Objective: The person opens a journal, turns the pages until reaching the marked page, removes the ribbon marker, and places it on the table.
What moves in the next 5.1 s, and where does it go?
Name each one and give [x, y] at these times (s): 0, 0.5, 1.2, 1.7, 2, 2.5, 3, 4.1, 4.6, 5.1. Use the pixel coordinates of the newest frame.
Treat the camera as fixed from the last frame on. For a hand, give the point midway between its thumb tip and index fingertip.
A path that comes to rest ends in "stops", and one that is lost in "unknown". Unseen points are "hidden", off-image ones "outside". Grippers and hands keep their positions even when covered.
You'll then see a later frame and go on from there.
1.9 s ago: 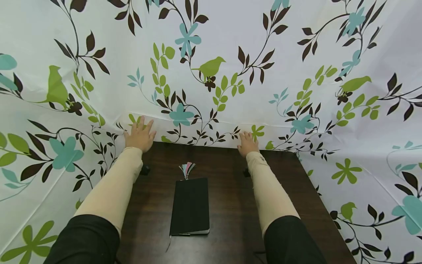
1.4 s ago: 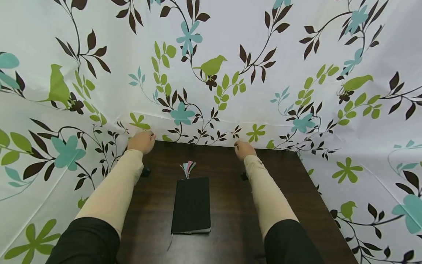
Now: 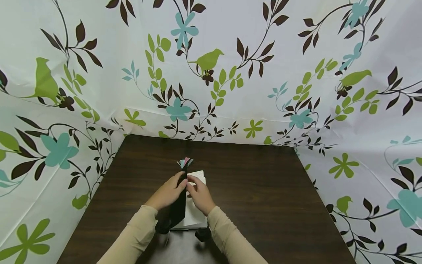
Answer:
black journal with white pages: [187, 201] [186, 200] [181, 199] [182, 198] [180, 198] [175, 198] stops
left hand: [182, 177] [171, 180] [164, 179] [169, 177] [165, 180] [156, 184] [154, 190] [154, 190] [152, 186] [149, 187]
right hand: [184, 181] [182, 201] [190, 195] [169, 204] [161, 211] [170, 219] [194, 219] [188, 204] [157, 223] [171, 219]

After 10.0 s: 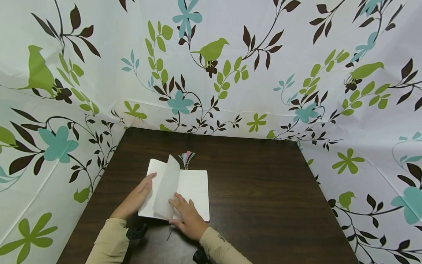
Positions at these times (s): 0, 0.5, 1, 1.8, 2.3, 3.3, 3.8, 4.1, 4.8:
right hand: [165, 214] [163, 218] [178, 214] [196, 207] [198, 209] [198, 209] stops

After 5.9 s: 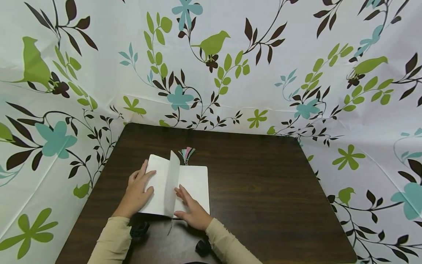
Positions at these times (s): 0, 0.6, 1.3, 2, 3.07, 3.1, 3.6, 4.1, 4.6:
right hand: [174, 201] [161, 217] [169, 214] [193, 200] [188, 199] [188, 199] [177, 199] [170, 203] [162, 211]

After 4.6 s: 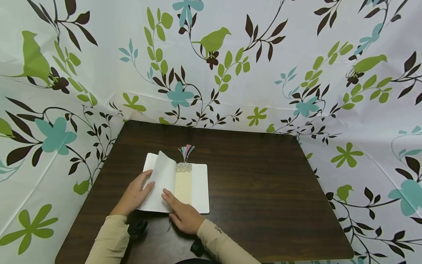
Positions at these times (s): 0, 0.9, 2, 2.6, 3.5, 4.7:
cream bookmark with pink tassel: [183, 186] [186, 187] [227, 178] [275, 180] [287, 181] [287, 182]
right hand: [163, 208] [179, 202] [228, 185] [280, 187] [293, 190] [206, 193]

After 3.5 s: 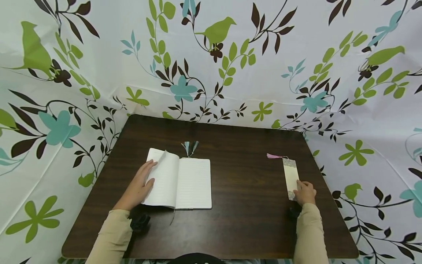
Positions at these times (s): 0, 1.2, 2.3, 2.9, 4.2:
right hand: [298, 188] [209, 189] [201, 192] [197, 186] [172, 200]

